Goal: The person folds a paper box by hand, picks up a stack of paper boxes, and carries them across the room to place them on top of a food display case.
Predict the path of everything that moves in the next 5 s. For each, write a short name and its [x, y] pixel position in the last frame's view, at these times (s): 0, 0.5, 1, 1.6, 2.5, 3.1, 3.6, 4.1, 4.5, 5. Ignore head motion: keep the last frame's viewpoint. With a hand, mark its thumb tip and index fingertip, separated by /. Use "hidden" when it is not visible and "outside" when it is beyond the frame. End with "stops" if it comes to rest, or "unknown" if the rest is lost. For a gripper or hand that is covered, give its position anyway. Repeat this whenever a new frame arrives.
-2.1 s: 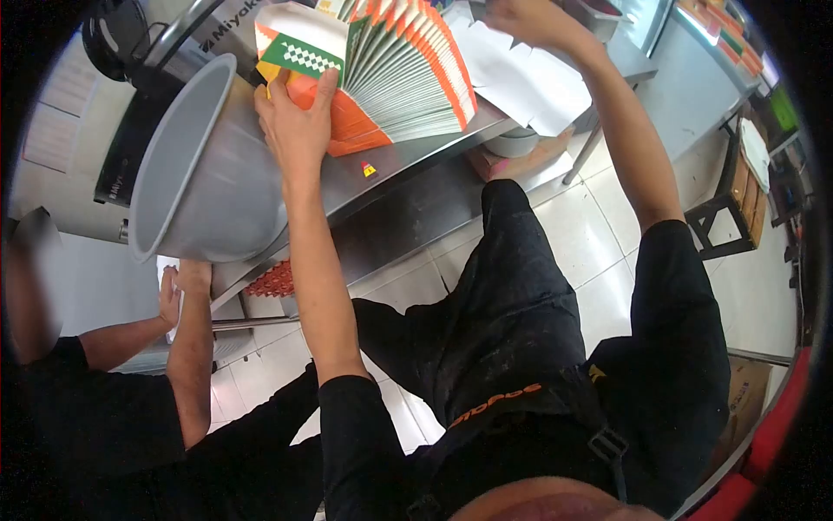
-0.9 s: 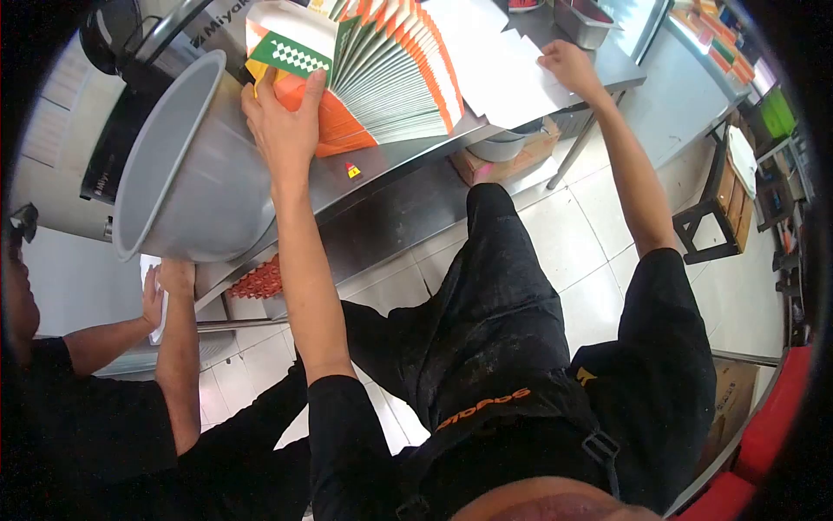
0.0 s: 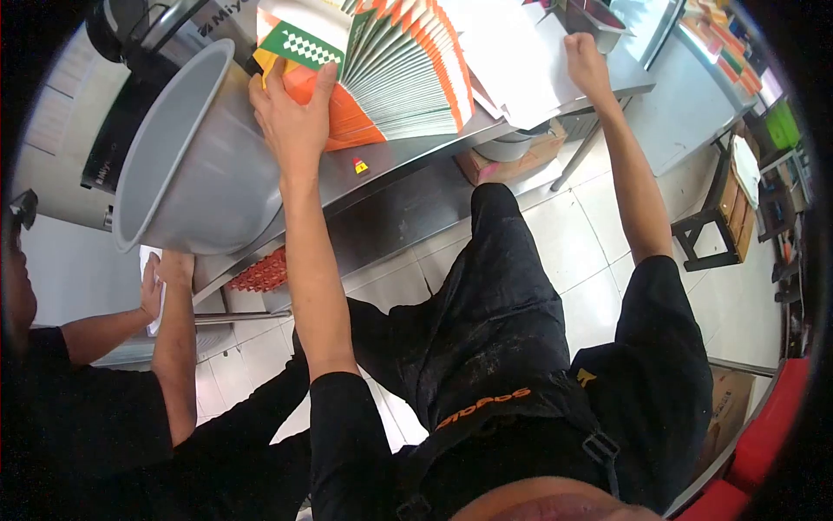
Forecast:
orange, green and white paper box: [523, 63] [566, 65] [346, 292] [391, 258] [381, 272] [374, 282] [400, 255] [383, 291] [388, 296] [395, 305]
left hand: [336, 69]/[278, 59] [327, 77]/[269, 61] [455, 355]/[425, 327] [430, 296]/[427, 294] [432, 284]/[435, 272] [421, 282]/[428, 276] [439, 290]/[440, 286] [395, 276]/[409, 273] [405, 277]/[404, 275] [418, 283]/[421, 278]
right hand: [566, 36]/[573, 39] [588, 96]/[595, 79] [406, 310]/[405, 298] [430, 277]/[428, 275] [428, 273]/[427, 268] [419, 281]/[417, 280] [417, 275]/[421, 252] [421, 283]/[400, 278] [413, 262]/[419, 261] [410, 275]/[412, 271]

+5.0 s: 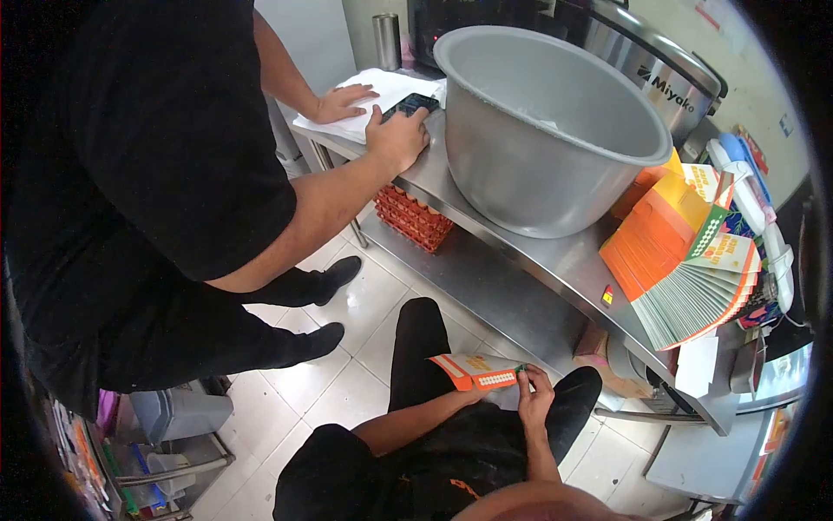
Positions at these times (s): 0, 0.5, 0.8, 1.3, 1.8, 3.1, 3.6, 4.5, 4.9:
orange, green and white paper box: [482, 374] [479, 375] [480, 370] [478, 365] [516, 363] [508, 367] [521, 366] stops
left hand: [512, 381]/[513, 379] [510, 382]/[512, 379] [509, 381]/[511, 379] [508, 379]/[511, 376] [508, 365]/[515, 357] [517, 388]/[513, 385] [533, 382]/[524, 382] [531, 379]/[539, 372] [531, 377]/[536, 369]
right hand: [522, 375]/[524, 374] [522, 381]/[521, 378] [518, 387]/[518, 382] [516, 381]/[517, 374] [552, 370]/[556, 363] [530, 384]/[533, 377] [546, 378]/[547, 375] [539, 371]/[542, 370] [536, 375]/[538, 370]

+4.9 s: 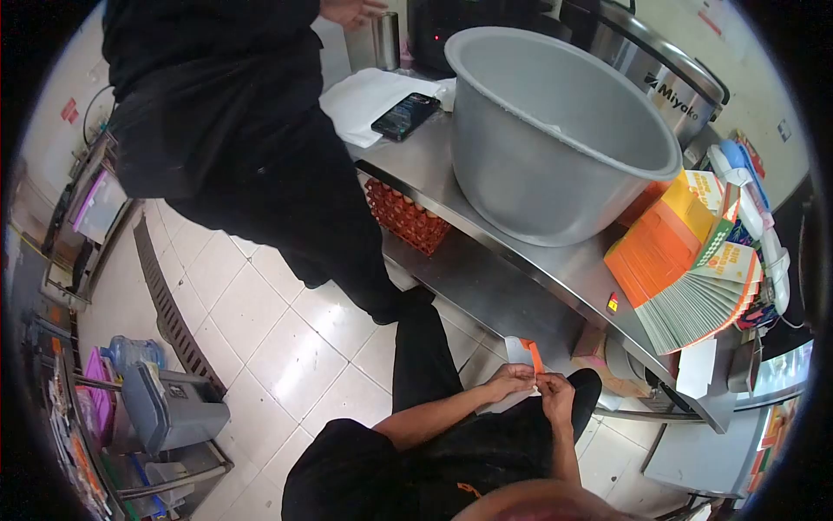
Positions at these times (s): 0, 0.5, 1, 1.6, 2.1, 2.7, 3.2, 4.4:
orange, green and white paper box: [521, 367] [520, 376] [513, 383] [515, 384] [513, 386] [511, 388] [511, 389] [524, 371]
left hand: [534, 383]/[538, 375] [532, 396]/[536, 393] [530, 360]/[534, 366] [534, 375]/[534, 374] [533, 379]/[540, 372] [534, 375]/[540, 371] [535, 378]/[539, 373] [510, 352]/[517, 357]
right hand: [539, 380]/[541, 376] [536, 378]/[547, 368] [540, 382]/[539, 366] [541, 375]/[544, 372] [544, 374]/[545, 373] [542, 375]/[544, 374] [542, 376]/[542, 377] [566, 373]/[558, 377]

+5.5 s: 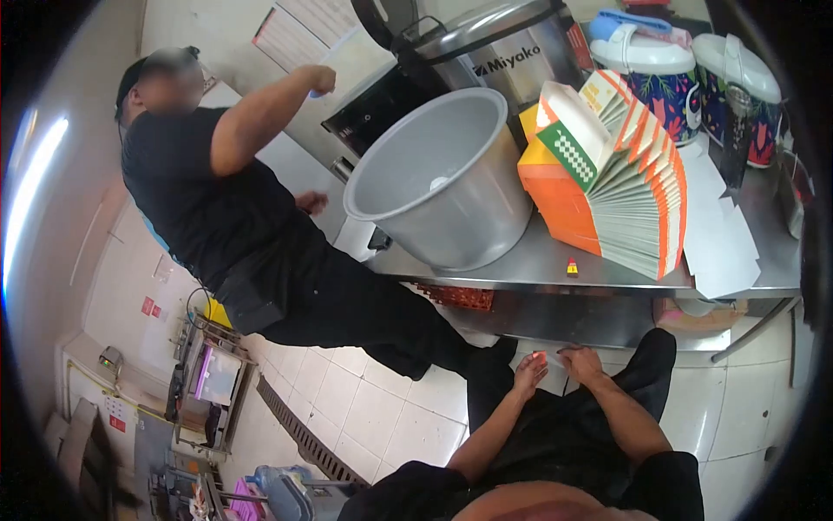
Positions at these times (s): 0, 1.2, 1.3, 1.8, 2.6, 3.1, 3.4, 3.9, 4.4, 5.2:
left hand: [539, 355]/[540, 352] [549, 359]/[552, 358] [549, 358]/[553, 357] [552, 362]/[556, 357] [556, 361]/[560, 360] [561, 366]/[565, 361] [561, 365]/[565, 361] [551, 358]/[554, 354] stops

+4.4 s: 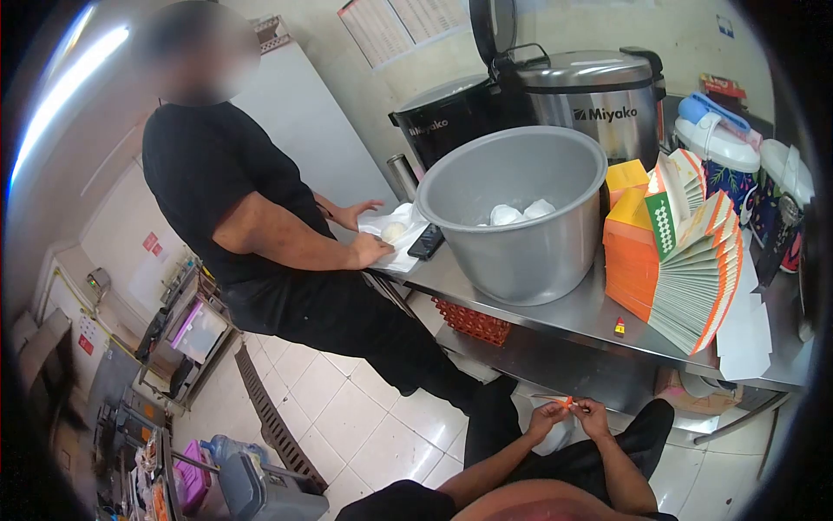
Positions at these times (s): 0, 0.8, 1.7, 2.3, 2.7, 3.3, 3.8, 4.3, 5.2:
orange, green and white paper box: [549, 419] [551, 420] [557, 421] [564, 416] [558, 383] [574, 383] [553, 391] [540, 405] [545, 417]
left hand: [566, 410]/[567, 408] [565, 409]/[565, 403] [559, 398]/[555, 392] [555, 405]/[555, 404] [538, 398]/[532, 398] [563, 415]/[555, 397] [569, 419]/[567, 421] [567, 416]/[572, 411] [572, 416]/[577, 412]
right hand: [571, 407]/[571, 405] [570, 410]/[568, 408] [568, 413]/[570, 409] [589, 417]/[590, 410] [583, 412]/[588, 410] [588, 403]/[586, 407] [577, 410]/[579, 410] stops

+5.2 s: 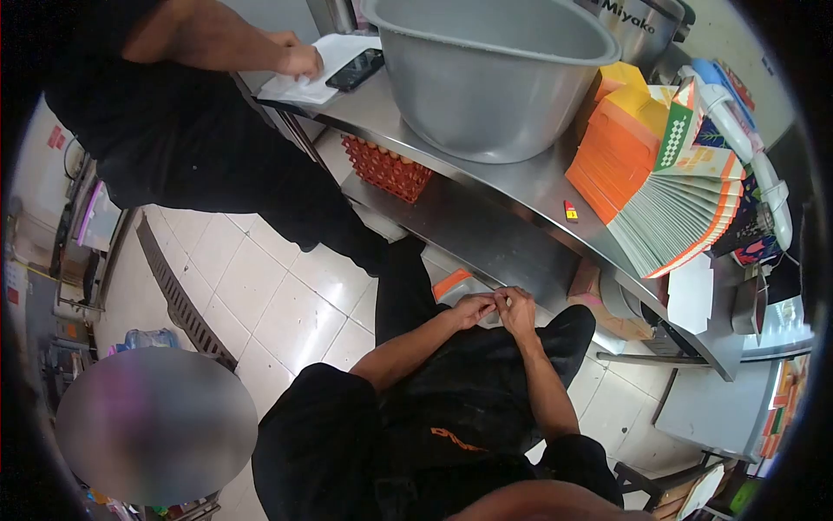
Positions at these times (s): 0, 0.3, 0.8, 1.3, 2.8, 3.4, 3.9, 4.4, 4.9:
orange, green and white paper box: [466, 294] [465, 285] [461, 284] [477, 291] [494, 317] [511, 302] [512, 320] [489, 306] [619, 121]
left hand: [493, 298]/[498, 295] [491, 293]/[497, 288] [485, 298]/[492, 289] [483, 287]/[489, 290] [490, 293]/[493, 287] [490, 294]/[490, 292] [487, 337]/[498, 313] [482, 336]/[484, 310] [639, 171]/[626, 141]
right hand: [500, 295]/[501, 292] [500, 289]/[501, 286] [495, 295]/[497, 291] [496, 302]/[494, 297] [537, 309]/[541, 285] [529, 312]/[514, 311] [521, 351]/[524, 312] [574, 361]/[587, 285] [698, 121]/[703, 101]

